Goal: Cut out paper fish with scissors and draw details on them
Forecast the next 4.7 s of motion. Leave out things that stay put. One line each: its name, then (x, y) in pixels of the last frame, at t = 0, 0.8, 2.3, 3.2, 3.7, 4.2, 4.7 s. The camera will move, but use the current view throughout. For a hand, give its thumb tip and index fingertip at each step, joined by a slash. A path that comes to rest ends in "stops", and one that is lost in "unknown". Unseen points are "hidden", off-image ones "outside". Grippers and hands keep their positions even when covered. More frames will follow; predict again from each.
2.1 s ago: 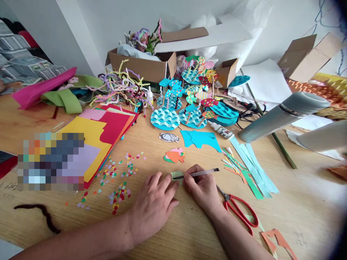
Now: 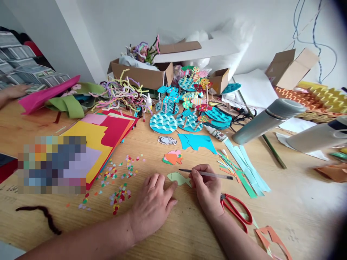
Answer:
pen with clear barrel and black ends: (205, 174) (200, 172) (195, 172) stops
right hand: (192, 168)/(193, 173) (187, 169)/(188, 173) (182, 167)/(185, 173) stops

